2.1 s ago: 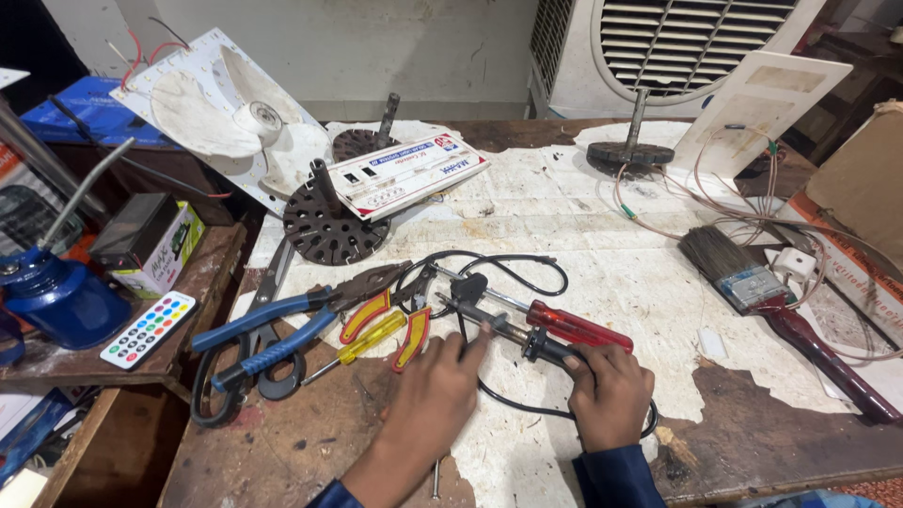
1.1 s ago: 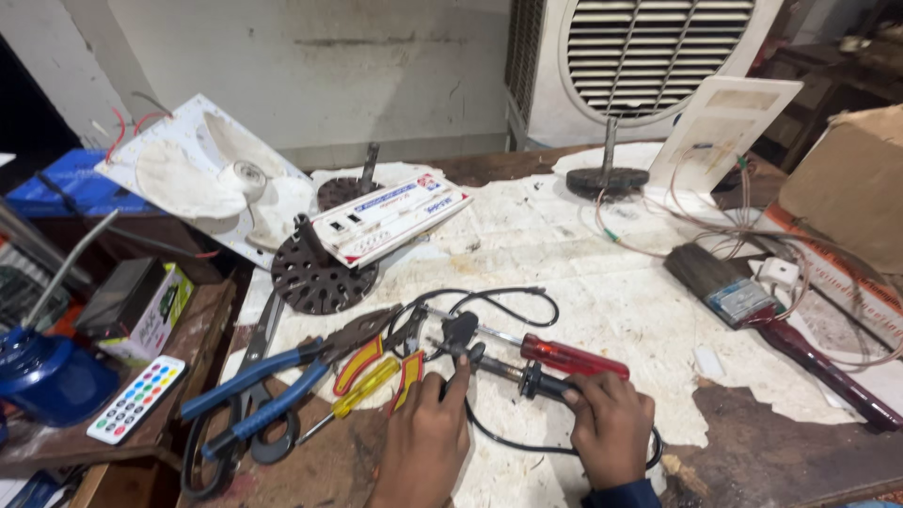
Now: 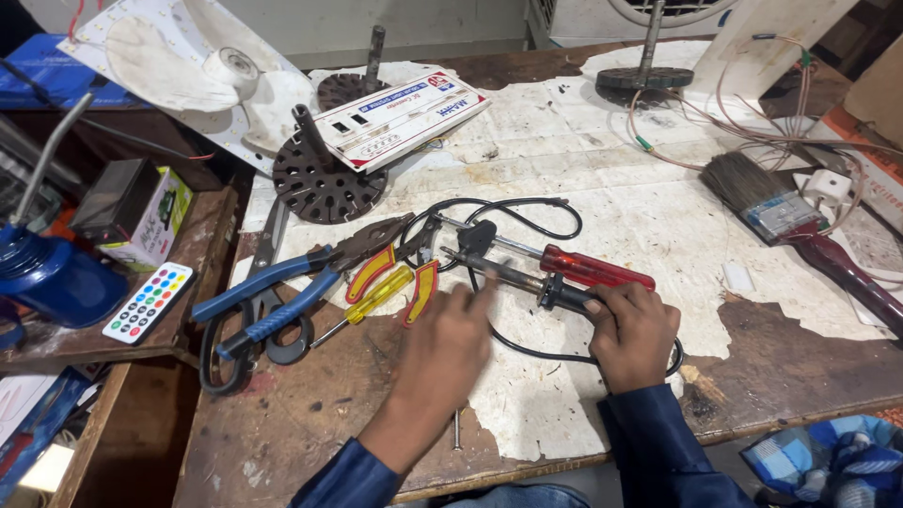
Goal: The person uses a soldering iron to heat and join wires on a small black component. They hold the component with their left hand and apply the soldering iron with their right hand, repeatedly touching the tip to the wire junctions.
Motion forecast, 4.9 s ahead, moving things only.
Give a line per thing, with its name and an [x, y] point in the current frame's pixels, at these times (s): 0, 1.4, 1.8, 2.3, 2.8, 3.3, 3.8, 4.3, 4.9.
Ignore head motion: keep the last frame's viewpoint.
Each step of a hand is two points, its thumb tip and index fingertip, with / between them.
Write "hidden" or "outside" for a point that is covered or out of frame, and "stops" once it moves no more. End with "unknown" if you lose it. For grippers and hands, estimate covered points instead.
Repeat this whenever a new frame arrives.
metal file with orange handle: [497, 275] [486, 266] [476, 255] [516, 277] [506, 270] [479, 254] [486, 255] [508, 268] [494, 268]
left hand: [474, 321]/[487, 271] [462, 317]/[476, 267] [465, 304]/[474, 263] [481, 319]/[497, 278] [473, 321]/[491, 274] [464, 312]/[468, 261] [469, 312]/[475, 265] [480, 313]/[493, 274] [470, 313]/[482, 270]
right hand: [594, 305]/[594, 295] [592, 309]/[599, 295] [591, 308]/[599, 294] [587, 308]/[596, 295] [587, 307]/[597, 295] [576, 308]/[591, 300] [580, 316]/[591, 293] [588, 316]/[590, 293] [597, 311]/[587, 300]

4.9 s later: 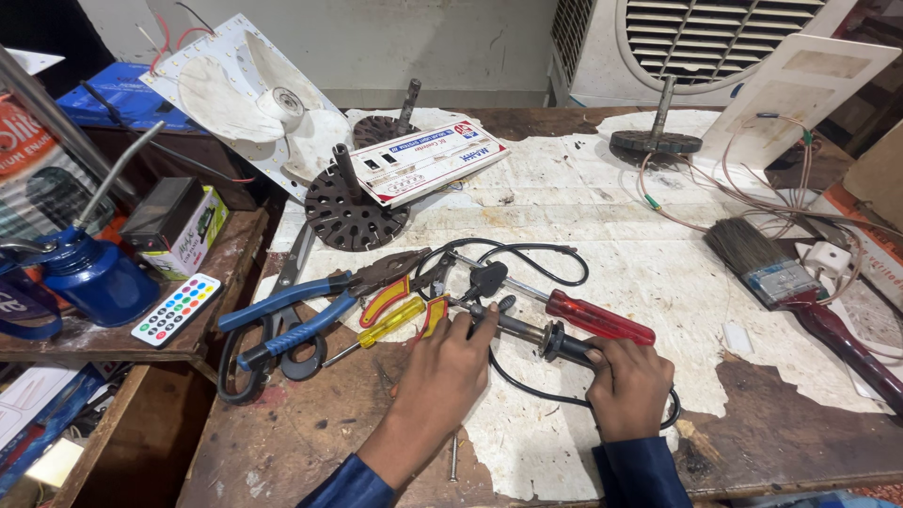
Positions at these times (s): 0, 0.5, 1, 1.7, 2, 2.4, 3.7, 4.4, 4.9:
metal file with orange handle: [502, 306] [504, 306] [514, 309] [488, 301] [490, 297] [488, 294] [521, 301] stops
left hand: [475, 348]/[491, 308] [478, 349]/[492, 306] [478, 360]/[495, 314] [472, 339]/[475, 302] [474, 343]/[476, 303] [477, 344]/[482, 303] [497, 348]/[509, 305] stops

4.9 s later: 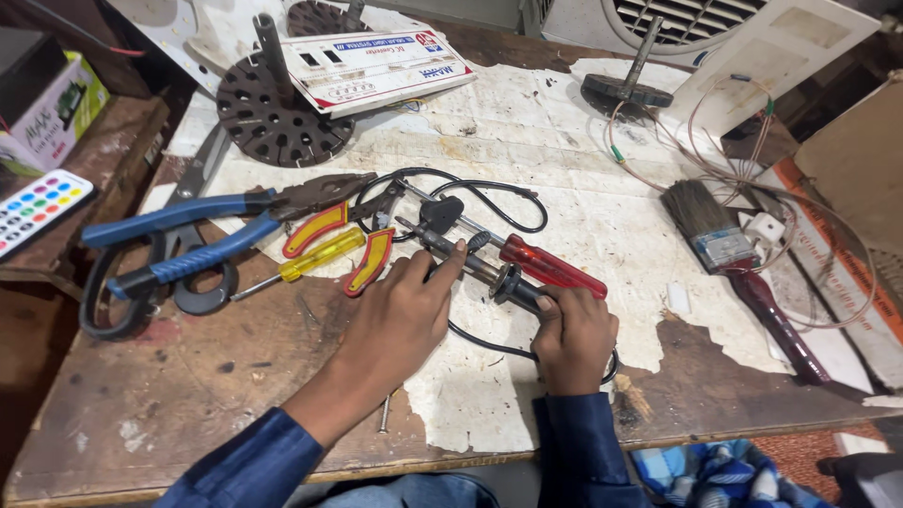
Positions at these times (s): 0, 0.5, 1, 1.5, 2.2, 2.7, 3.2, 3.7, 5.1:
black-handled soldering iron: [506, 284] [510, 284] [505, 283] [508, 280] [515, 277] [514, 277] [517, 280] [523, 279] [526, 277]
right hand: [544, 299]/[544, 294] [548, 297]/[547, 291] [542, 298]/[543, 295] [548, 291]/[549, 290] [555, 287]/[554, 287] [554, 287]/[553, 286] [556, 291]/[557, 287] [563, 294]/[562, 287] [567, 295]/[565, 294]

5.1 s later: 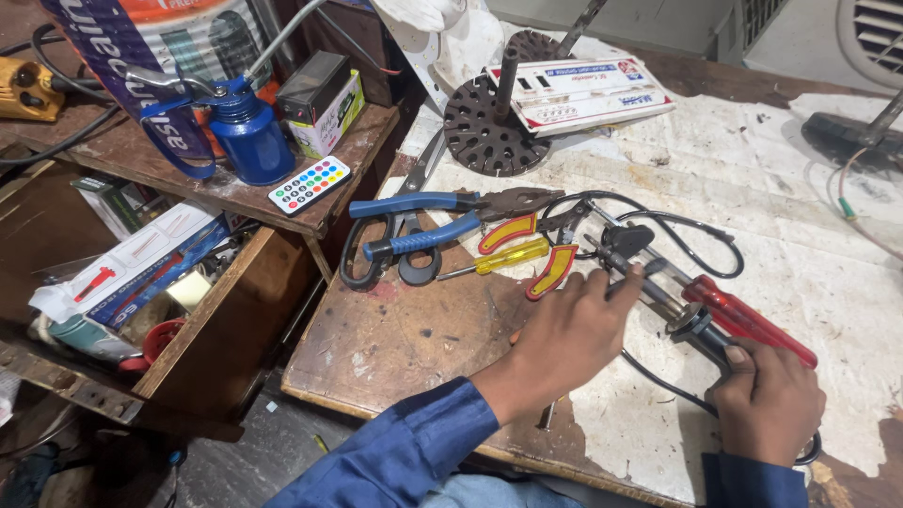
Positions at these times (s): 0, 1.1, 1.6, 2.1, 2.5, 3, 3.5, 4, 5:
black-handled soldering iron: [690, 323] [689, 322] [680, 321] stops
metal file with orange handle: [650, 268] [648, 261] [648, 266] [631, 310] [632, 308] [633, 261] [586, 255] [571, 234] [576, 242]
left hand: [610, 314]/[634, 266] [600, 306]/[633, 262] [597, 310]/[631, 267] [608, 321]/[645, 288] [607, 322]/[647, 287] [601, 299]/[622, 263] [587, 289]/[605, 248] [560, 287]/[576, 233] [568, 294]/[580, 238]
right hand: [740, 354]/[736, 352] [733, 352]/[731, 352] [726, 354]/[723, 345] [721, 350]/[720, 342] stops

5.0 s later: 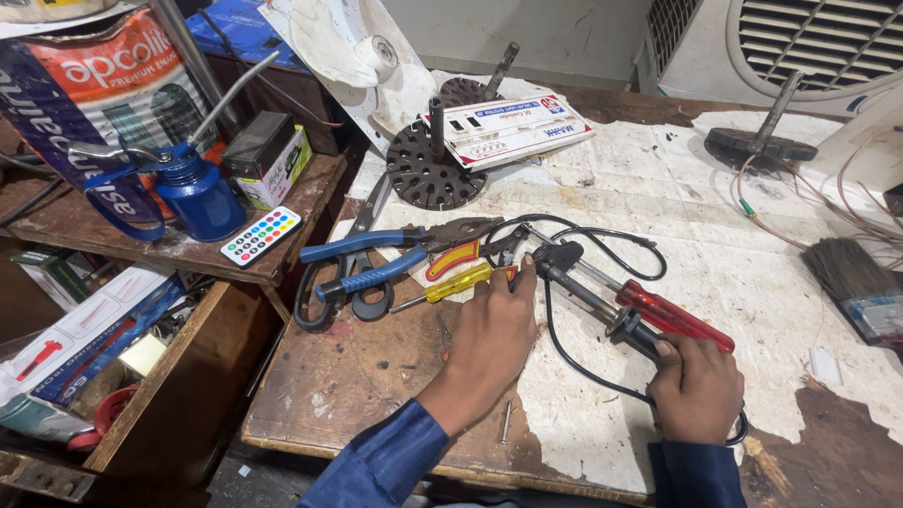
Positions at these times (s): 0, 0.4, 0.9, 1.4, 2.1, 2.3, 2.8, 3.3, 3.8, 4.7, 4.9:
metal file with orange handle: [519, 262] [512, 246] [504, 237] [546, 226] [526, 254] [522, 272] [522, 232] [432, 254] [514, 240] [543, 255] [532, 274]
left hand: [518, 312]/[522, 259] [509, 296]/[511, 252] [499, 284]/[492, 243] [521, 266]/[540, 236] [503, 293]/[519, 252] [503, 303]/[523, 254] [497, 272]/[513, 234] [512, 268]/[526, 247] [492, 294]/[498, 239] [504, 301]/[532, 252] [505, 306]/[539, 259]

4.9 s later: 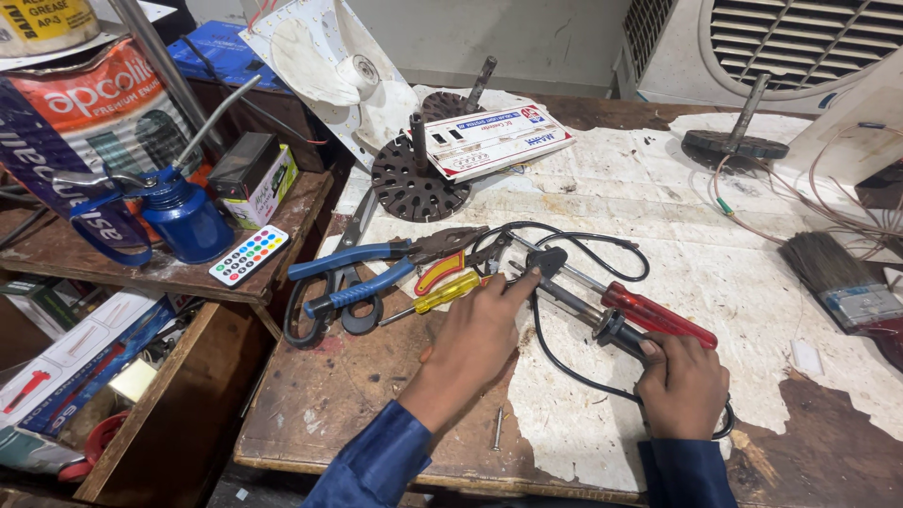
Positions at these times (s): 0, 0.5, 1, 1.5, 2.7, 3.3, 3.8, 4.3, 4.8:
metal file with orange handle: [519, 281] [534, 262] [534, 261] [538, 264] [505, 269] [505, 274] [500, 277] [493, 269] [511, 280]
left hand: [494, 313]/[525, 265] [494, 313]/[524, 262] [499, 317]/[522, 261] [499, 316]/[522, 261] [495, 312]/[515, 261] [496, 314]/[518, 260] [496, 309]/[518, 262] [494, 301]/[508, 261] [502, 306]/[519, 269]

